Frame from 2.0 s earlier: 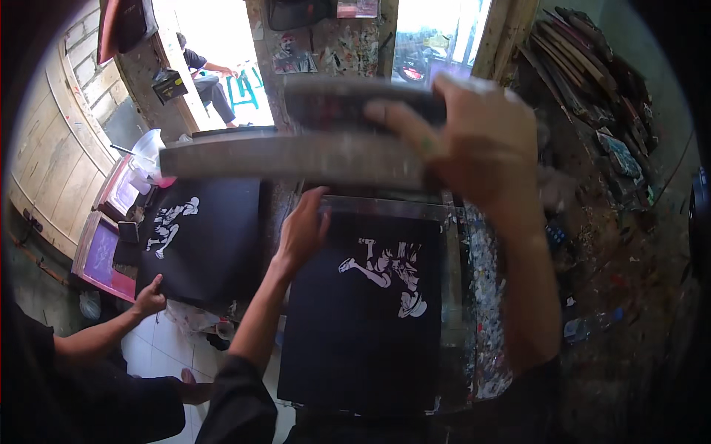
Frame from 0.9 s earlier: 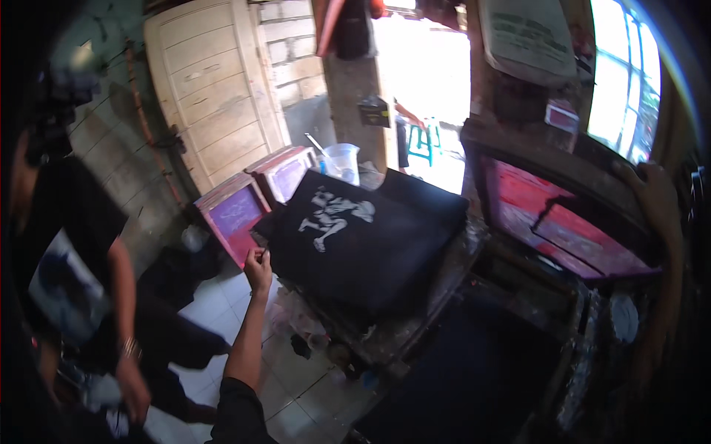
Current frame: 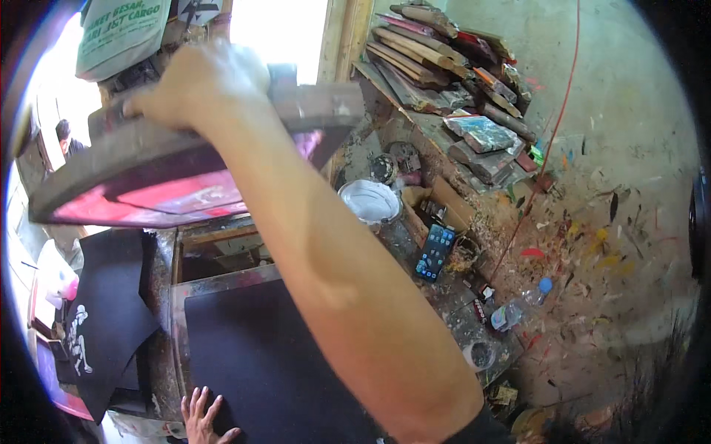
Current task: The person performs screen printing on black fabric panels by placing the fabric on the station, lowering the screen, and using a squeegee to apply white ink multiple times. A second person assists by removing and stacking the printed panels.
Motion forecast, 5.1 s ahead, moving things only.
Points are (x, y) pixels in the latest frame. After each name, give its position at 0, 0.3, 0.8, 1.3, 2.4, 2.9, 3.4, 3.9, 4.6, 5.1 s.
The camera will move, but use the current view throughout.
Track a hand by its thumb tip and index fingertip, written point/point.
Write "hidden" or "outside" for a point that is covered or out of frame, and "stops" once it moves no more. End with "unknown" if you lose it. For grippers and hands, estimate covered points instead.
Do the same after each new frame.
wooden screen printing frame: (189, 172) (210, 311) (227, 321) (236, 319) (236, 327) (212, 323) (152, 215) (143, 211) (159, 189) (146, 190)
squeegee: (189, 98) (230, 348) (264, 344) (256, 302) (270, 357) (268, 396) (155, 153) (158, 131) (171, 95) (165, 100)
black fabric panel: (272, 366) (272, 366) (272, 366) (272, 366) (272, 366) (272, 366) (266, 381) (269, 374) (105, 339) (105, 339)
left hand: (239, 430)/(214, 395) (176, 404)/(156, 383) (239, 423)/(238, 420) (246, 430)/(253, 439) (231, 439)/(217, 423) (195, 423)/(172, 404) (194, 311)/(190, 299) (202, 306)/(198, 295) (153, 418)/(138, 399) (246, 442)/(224, 409)
right hand: (146, 105)/(188, 75) (203, 362)/(230, 327) (265, 335)/(262, 332) (257, 307)/(257, 296) (271, 349)/(272, 350) (246, 402)/(269, 377) (118, 165)/(200, 123) (134, 140)/(212, 113) (144, 104)/(218, 89) (138, 109)/(215, 97)

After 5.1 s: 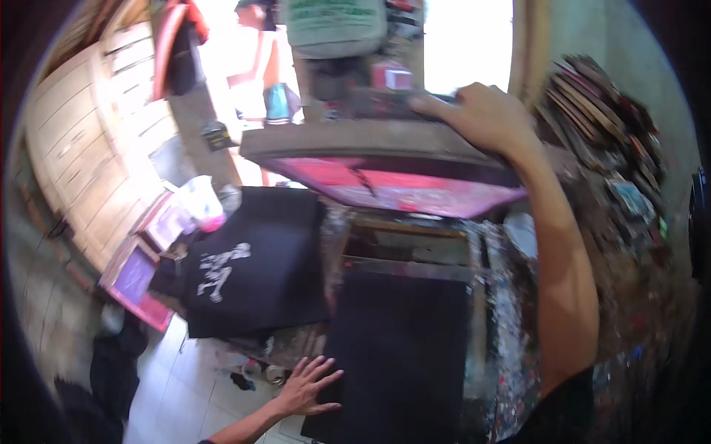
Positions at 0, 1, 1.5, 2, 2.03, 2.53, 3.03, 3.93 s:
wooden screen printing frame: (394, 172) (393, 301) (391, 299) (395, 299) (395, 302) (398, 258) (401, 169) (388, 167)
squeegee: (428, 108) (420, 305) (421, 282) (412, 381) (411, 381) (437, 246) (430, 103) (419, 99)
black fabric panel: (394, 355) (394, 355) (394, 355) (394, 355) (394, 355) (394, 355) (348, 335) (232, 269)
left hand: (339, 405)/(339, 371) (347, 385)/(345, 386) (352, 391)/(350, 397) (346, 390)/(349, 399) (347, 389)/(349, 398) (355, 309)/(343, 283) (283, 291)/(281, 287) (276, 279)/(269, 280)
right hand: (412, 108)/(463, 120) (419, 306)/(419, 306) (415, 289)/(422, 284) (416, 376)/(419, 376) (413, 379)/(418, 378) (411, 258)/(461, 241) (427, 106)/(475, 110) (424, 100)/(471, 106)

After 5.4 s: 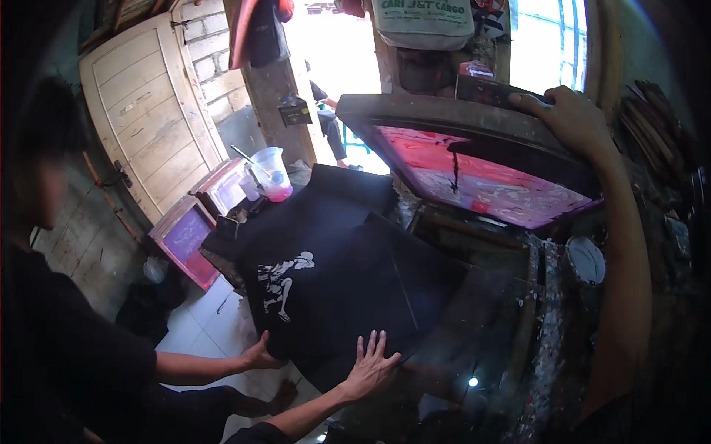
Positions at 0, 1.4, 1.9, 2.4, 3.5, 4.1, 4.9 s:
wooden screen printing frame: (478, 166) hidden (505, 187) (503, 177) (453, 302) stops
squeegee: (517, 100) hidden (512, 119) (520, 121) (457, 364) (461, 343) (452, 371)
black fabric panel: (400, 300) (436, 359) (439, 357) (441, 355) (412, 422) stops
left hand: (395, 369)/(396, 354) (361, 338)/(362, 322) (364, 339)/(367, 319) (365, 338)/(373, 319) (396, 376)/(388, 376) (400, 386)/(389, 392) (392, 375)/(390, 384)

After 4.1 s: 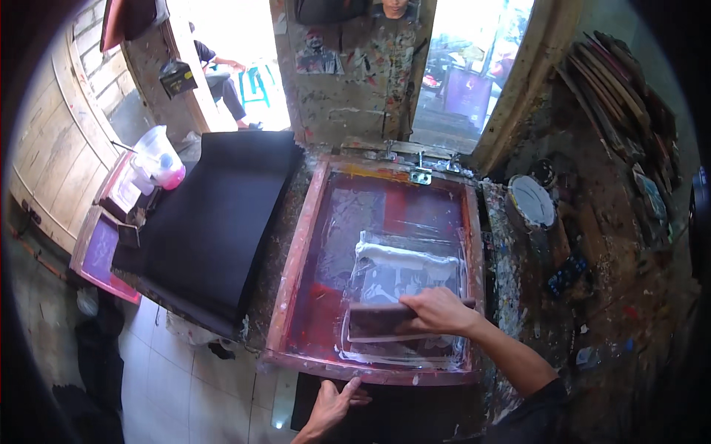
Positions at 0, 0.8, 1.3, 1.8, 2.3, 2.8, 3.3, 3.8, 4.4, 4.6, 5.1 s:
wooden screen printing frame: (383, 266) (389, 271) (467, 195) (439, 140) (447, 133) (451, 132) (439, 208) (388, 268) (386, 268) (378, 267) (384, 269)
squeegee: (411, 317) (412, 356) (499, 135) (489, 72) (491, 59) (490, 63) (500, 189) (414, 352) (419, 284) (419, 257) (419, 245)
black fabric panel: (389, 411) (389, 411) (386, 340) (407, 350) (260, 289) (242, 287) (242, 287) hidden hidden hidden hidden
left hand: (359, 378)/(349, 383) (346, 371)/(347, 378) (332, 245)/(332, 227) (332, 221)/(333, 213) (119, 218)/(106, 202) (419, 251)/(415, 227) (431, 282)/(406, 245) (355, 370)/(355, 373) (359, 365)/(355, 377) (357, 380)/(357, 384) (356, 377)/(354, 386)
right hand: (413, 317)/(411, 307) (398, 365)/(413, 354) (472, 127)/(525, 144) (474, 69)/(524, 87) (463, 53)/(509, 68) (466, 60)/(501, 57) (464, 192)/(509, 173) (421, 357)/(416, 348) (417, 284)/(422, 275) (421, 255)/(424, 250) (418, 251)/(420, 249)

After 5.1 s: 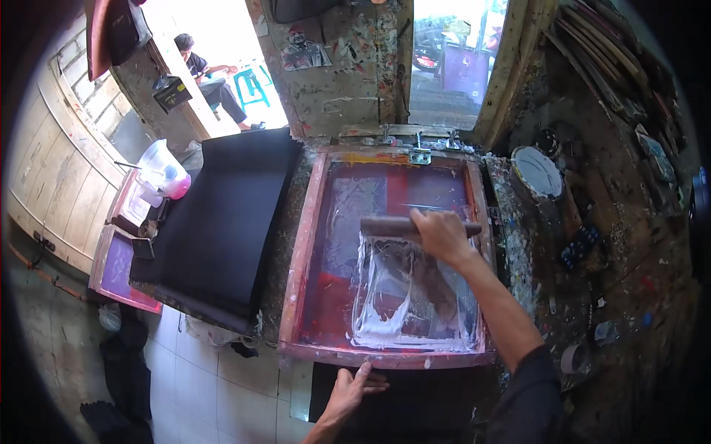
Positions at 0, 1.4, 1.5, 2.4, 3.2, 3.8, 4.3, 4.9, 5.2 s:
wooden screen printing frame: (389, 255) (412, 111) (420, 114) (440, 137) (392, 256) (392, 254) (392, 256) (454, 167) (453, 138)
squeegee: (420, 229) (452, 30) (456, 32) (452, 84) (416, 266) (424, 224) (417, 342) (452, 87) (469, 67)
black fabric panel: (394, 402) (397, 321) (377, 305) (232, 275) (232, 275) hidden hidden hidden hidden
black fabric panel: hidden hidden (396, 403) (396, 403) (396, 403) (396, 403) (396, 403) (388, 324) (399, 323)
left hand: (368, 365)/(368, 374) (328, 211)/(326, 208) (280, 207)/(282, 205) (343, 387)/(336, 346) (349, 361)/(349, 362) (351, 366)/(349, 372) (345, 359)/(342, 364) (325, 244)/(325, 231) (344, 234)/(342, 224)
right hand: (419, 235)/(421, 233) (432, 27)/(499, 45) (439, 27)/(502, 45) (417, 77)/(466, 51) (422, 259)/(419, 256) (423, 225)/(428, 221) (417, 345)/(425, 341) (417, 73)/(474, 84) (434, 51)/(492, 71)

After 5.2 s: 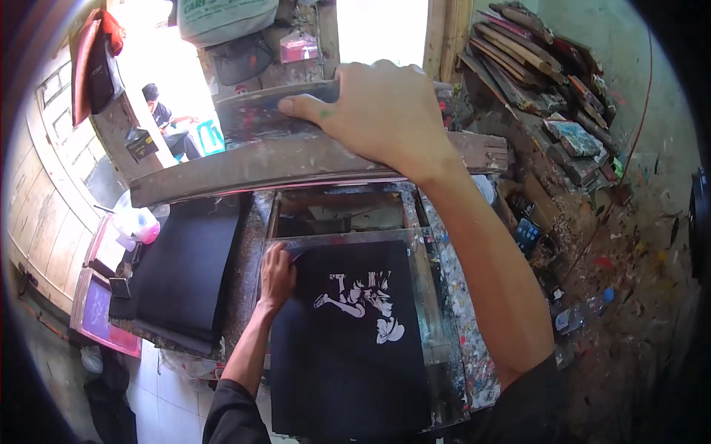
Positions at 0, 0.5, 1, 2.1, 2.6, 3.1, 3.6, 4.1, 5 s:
wooden screen printing frame: (322, 166) (303, 154) (294, 149) (330, 276) (332, 277) (328, 274) (283, 246) (316, 156) (310, 152)
squeegee: (328, 113) (322, 92) (305, 79) (363, 274) (361, 249) (382, 355) (340, 241) (324, 99) (305, 80)
black fabric panel: (350, 339) (196, 300) (193, 288) (193, 288) (193, 288) (193, 288) hidden hidden hidden
black fabric panel: hidden (347, 404) (347, 404) (347, 404) (347, 404) (347, 404) (347, 404) (348, 335) (211, 284)
left hand: (292, 262)/(289, 253) (99, 298)/(87, 292) (310, 399)/(298, 362) (302, 372)/(303, 371) (316, 375)/(322, 378) (321, 372)/(327, 377) (287, 308)/(278, 291) (293, 255)/(290, 249) (305, 391)/(294, 357)
right hand: (294, 111)/(354, 109) (293, 91)/(357, 86) (292, 78)/(355, 65) (365, 271)/(364, 271) (364, 248)/(366, 246) (381, 354)/(384, 340) (334, 258)/(375, 217) (295, 107)/(365, 88) (300, 77)/(344, 59)

